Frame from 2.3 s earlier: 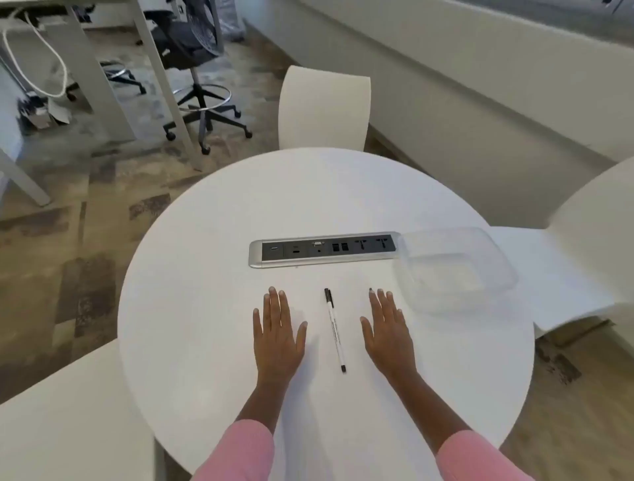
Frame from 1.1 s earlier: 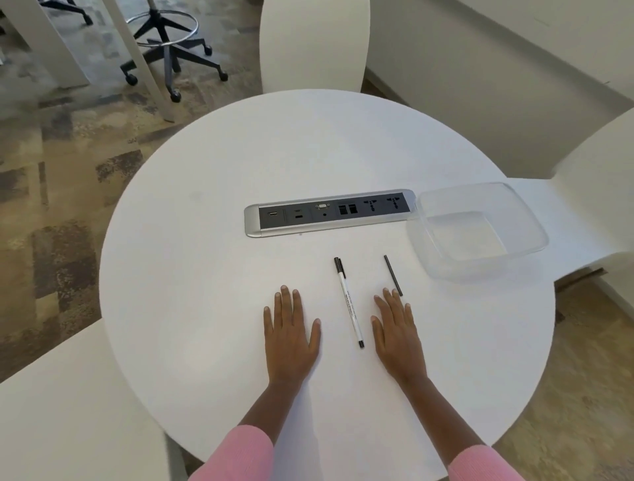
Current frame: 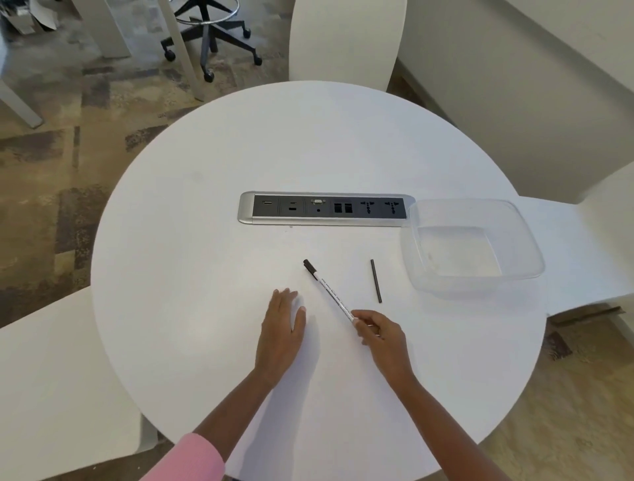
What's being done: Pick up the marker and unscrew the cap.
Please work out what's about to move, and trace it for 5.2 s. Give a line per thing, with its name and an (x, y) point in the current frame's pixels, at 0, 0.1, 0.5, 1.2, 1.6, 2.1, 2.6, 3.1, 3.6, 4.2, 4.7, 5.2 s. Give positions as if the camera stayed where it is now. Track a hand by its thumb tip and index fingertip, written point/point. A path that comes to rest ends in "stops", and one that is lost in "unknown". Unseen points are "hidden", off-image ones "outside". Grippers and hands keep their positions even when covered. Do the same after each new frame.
white marker with black cap: (336, 299) (334, 294) (310, 313) (309, 314) (311, 306) (309, 299) (310, 296) (314, 291) (311, 294) (311, 298) stops
short black end cap: hidden hidden (361, 324) hidden hidden hidden hidden hidden (362, 305) (359, 311) (356, 316) hidden
left hand: (299, 306)/(296, 290) (311, 307)/(314, 301) (324, 309)/(330, 307) (324, 309)/(328, 311) (327, 304)/(331, 309) (326, 297)/(329, 299) (326, 292)/(329, 295) (330, 288)/(333, 290) (314, 288)/(319, 285) (314, 290)/(319, 293) (311, 291)/(313, 291) (312, 291)/(318, 294)
right hand: (356, 320)/(350, 314) (357, 318)/(352, 311) (351, 327)/(346, 314) (363, 322)/(364, 329) (363, 329)/(356, 345) (357, 317)/(350, 327) (361, 313)/(364, 323) (358, 309)/(354, 324) (364, 309)/(362, 305) (363, 317)/(357, 331) (350, 319)/(351, 318) (350, 322)/(353, 343)

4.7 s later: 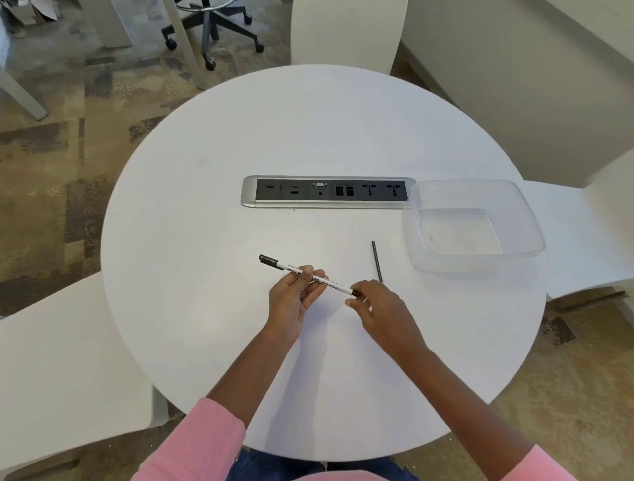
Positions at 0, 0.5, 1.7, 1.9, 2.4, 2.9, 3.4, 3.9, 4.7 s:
left hand: (312, 269)/(315, 269) (313, 269)/(319, 272) (310, 275)/(313, 273) (310, 273)/(314, 273) (309, 266)/(312, 267) (312, 268)/(315, 269) (312, 266)/(317, 266) (325, 271)/(336, 269) (326, 269)/(334, 271)
right hand: (350, 297)/(352, 296) (351, 299)/(353, 318) (353, 298)/(349, 314) (351, 294)/(350, 313) (352, 297)/(355, 298) (354, 289)/(355, 312) (352, 288)/(357, 306) (345, 287)/(341, 287) (348, 289)/(341, 307)

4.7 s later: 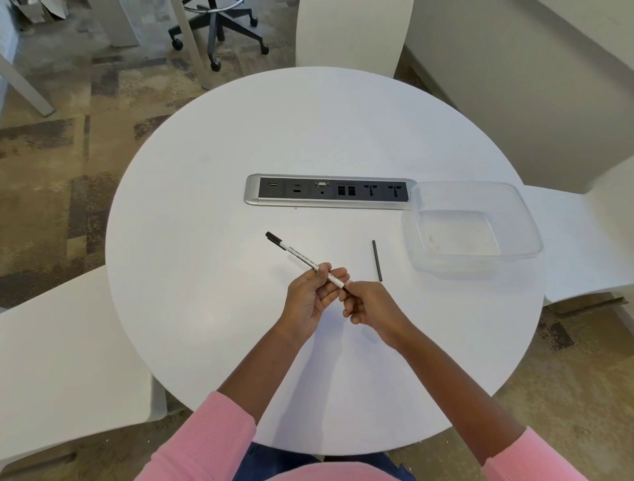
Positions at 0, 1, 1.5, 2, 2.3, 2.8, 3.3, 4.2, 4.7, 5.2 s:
white marker with black cap: (307, 262) (310, 257) (308, 260) (310, 258) (305, 252) (310, 254) (315, 246) (314, 252) (323, 252) (315, 256)
left hand: (327, 266)/(335, 268) (329, 267)/(336, 269) (331, 267)/(337, 266) (331, 266)/(337, 268) (328, 261)/(335, 261) (330, 260)/(337, 261) (333, 252)/(340, 255) (332, 258)/(338, 263) (340, 255)/(347, 263) (332, 260)/(339, 265)
right hand: (348, 286)/(340, 303) (338, 290)/(341, 304) (351, 284)/(357, 296) (347, 283)/(349, 291) (346, 278)/(347, 288) (347, 275)/(349, 292) (348, 274)/(355, 280) (344, 277)/(347, 286) (356, 274)/(347, 283) (347, 275)/(343, 290)

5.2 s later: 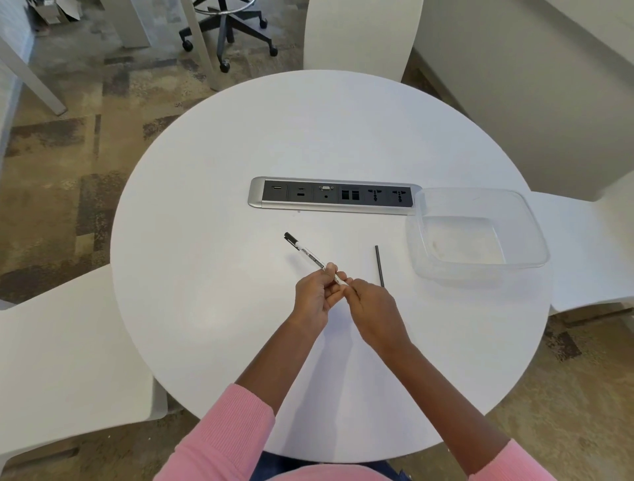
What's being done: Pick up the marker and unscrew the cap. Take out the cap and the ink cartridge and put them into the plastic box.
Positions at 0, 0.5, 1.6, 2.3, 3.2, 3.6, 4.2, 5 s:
white marker with black cap: (316, 261) (292, 250) (301, 268) (333, 283) (358, 270) (357, 276) (363, 275) (394, 270)
short black end cap: (359, 291) (360, 293) (367, 276) stops
left hand: (334, 265)/(341, 271) (309, 254)/(314, 259) (317, 267)/(324, 272) (339, 287)/(351, 297) (296, 285)/(286, 280) (294, 293)/(287, 273) stops
right hand: (348, 281)/(344, 296) (364, 293)/(359, 313) (366, 281)/(370, 268) (335, 270)/(323, 286) (349, 274)/(346, 272) (349, 278)/(346, 278) (354, 277)/(351, 277) (381, 268)/(376, 270)

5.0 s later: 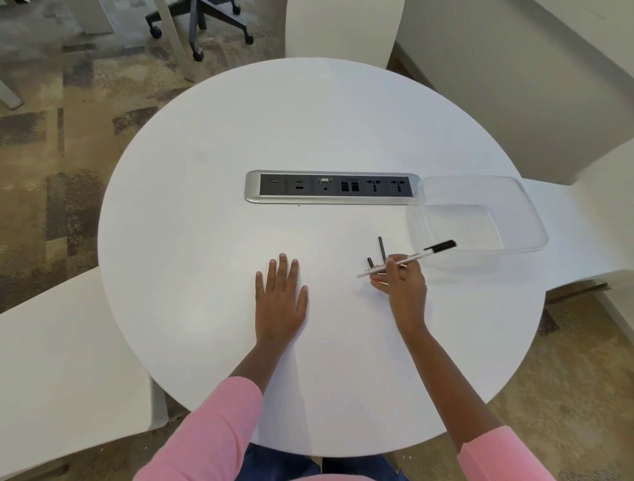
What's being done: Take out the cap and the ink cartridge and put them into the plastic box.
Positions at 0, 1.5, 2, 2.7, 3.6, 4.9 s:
white marker with black cap: (404, 261) (382, 262) (421, 205) (340, 268) (337, 258) (337, 258)
blue ink cartridge: hidden (357, 275) (360, 249) (360, 249) hidden (464, 218)
left hand: (300, 289)/(291, 267) (300, 289)/(291, 266) (300, 289)/(290, 266) (300, 289)/(290, 265) (300, 281)/(292, 261) (316, 274)/(305, 257)
right hand: (391, 259)/(386, 261) (372, 265)/(369, 264) (401, 210)/(390, 217) (335, 274)/(344, 268) (351, 248)/(356, 244) (465, 216)/(462, 216)

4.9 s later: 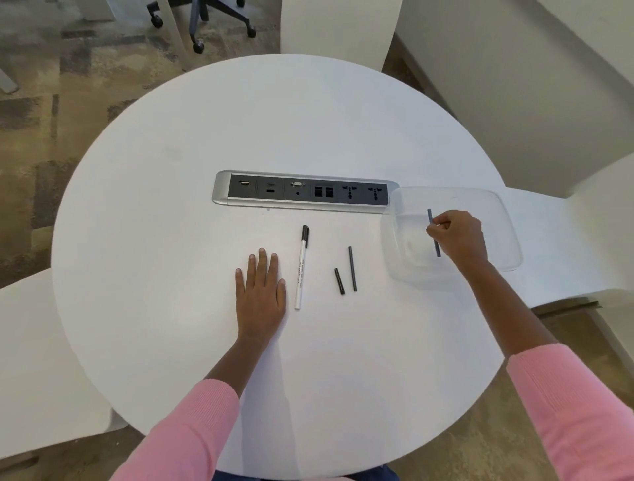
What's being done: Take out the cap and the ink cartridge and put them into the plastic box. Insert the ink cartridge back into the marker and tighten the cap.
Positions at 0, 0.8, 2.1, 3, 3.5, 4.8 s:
white marker with black cap: (301, 267) (301, 267) (298, 263) (276, 265) (277, 275) (289, 267)
blue ink cartridge: (434, 233) (432, 250) stops
black ink cartridge: (353, 269) (353, 269) (353, 269) (352, 266) (355, 259) (334, 267)
left hand: (278, 282)/(272, 263) (278, 283)/(269, 267) (275, 283)/(274, 264) (288, 263)/(290, 262) (287, 269)/(288, 269) (299, 263)/(303, 262)
right hand: (436, 230)/(434, 230) (430, 235)/(434, 237) (299, 285)/(306, 271) (359, 277)/(363, 275) (365, 276)/(364, 278) (334, 268)/(331, 251)

